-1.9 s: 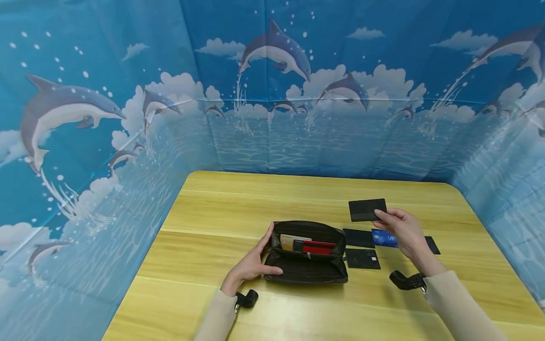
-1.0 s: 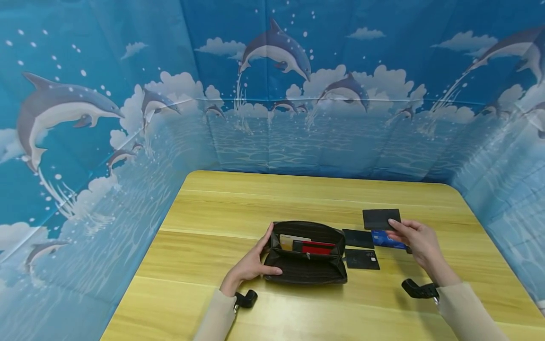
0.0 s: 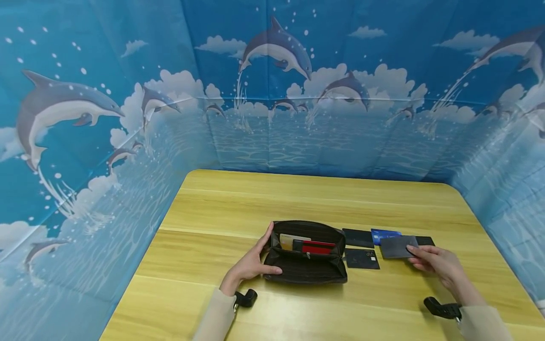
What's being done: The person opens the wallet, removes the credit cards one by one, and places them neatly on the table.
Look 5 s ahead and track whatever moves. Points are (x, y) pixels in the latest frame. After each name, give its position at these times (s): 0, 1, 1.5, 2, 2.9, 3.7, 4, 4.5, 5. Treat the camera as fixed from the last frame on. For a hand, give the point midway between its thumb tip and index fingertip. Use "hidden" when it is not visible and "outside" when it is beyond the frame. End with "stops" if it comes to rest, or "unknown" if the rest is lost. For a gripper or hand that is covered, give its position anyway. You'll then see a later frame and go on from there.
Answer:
plain black card: (399, 247) (398, 260) stops
right hand: (418, 249) (418, 265) (419, 266) (419, 267) (420, 266) (419, 263) (407, 249) (361, 234) (333, 241)

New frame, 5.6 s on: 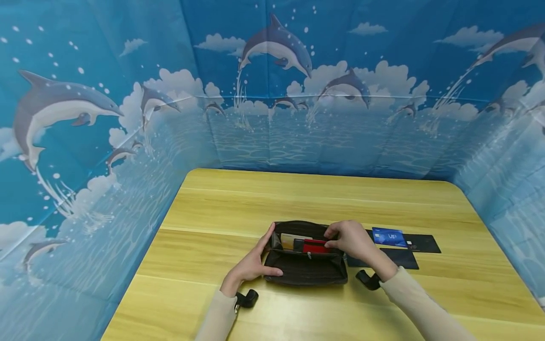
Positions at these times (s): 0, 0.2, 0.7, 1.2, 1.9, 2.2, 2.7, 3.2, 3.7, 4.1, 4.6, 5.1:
red card with black stripe: (318, 247) (318, 247) (317, 248) (317, 249) (317, 248) (317, 247) (315, 245) (313, 242) (314, 238) (317, 236) (320, 232) (322, 229)
right hand: (333, 242) (332, 243) (331, 245) (332, 247) (332, 246) (332, 246) (331, 244) (330, 243) (330, 241) (331, 236) (333, 230) (336, 228)

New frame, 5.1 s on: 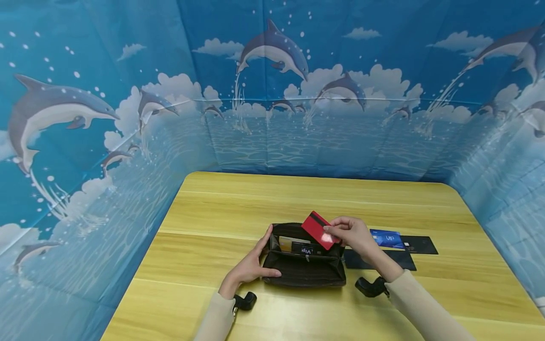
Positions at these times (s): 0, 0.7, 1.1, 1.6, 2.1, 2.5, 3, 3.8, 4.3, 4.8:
red card with black stripe: (320, 230) (323, 230) (325, 226) (326, 225) (338, 223) (350, 221) (369, 221) (406, 239) (427, 254) (428, 259)
right hand: (334, 229) (337, 226) (339, 221) (343, 221) (354, 217) (368, 215) (389, 215) (426, 233) (447, 247) (448, 250)

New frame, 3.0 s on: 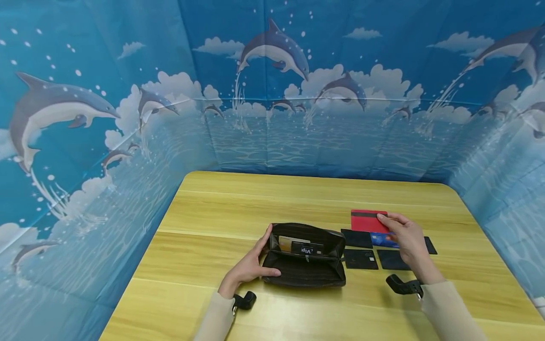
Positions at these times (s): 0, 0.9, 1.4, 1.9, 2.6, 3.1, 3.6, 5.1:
red card with black stripe: (370, 222) (406, 240) (426, 255) (428, 259) stops
right hand: (389, 215) (425, 233) (446, 248) (448, 250) (447, 253) (448, 254) (449, 253) (326, 238)

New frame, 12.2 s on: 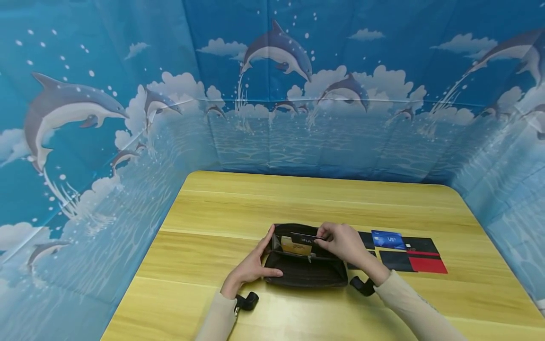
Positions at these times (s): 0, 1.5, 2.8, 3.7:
black VIP card: (307, 240) (311, 236) (332, 227) (357, 233)
right hand: (325, 241) (326, 231) (351, 225) (376, 231)

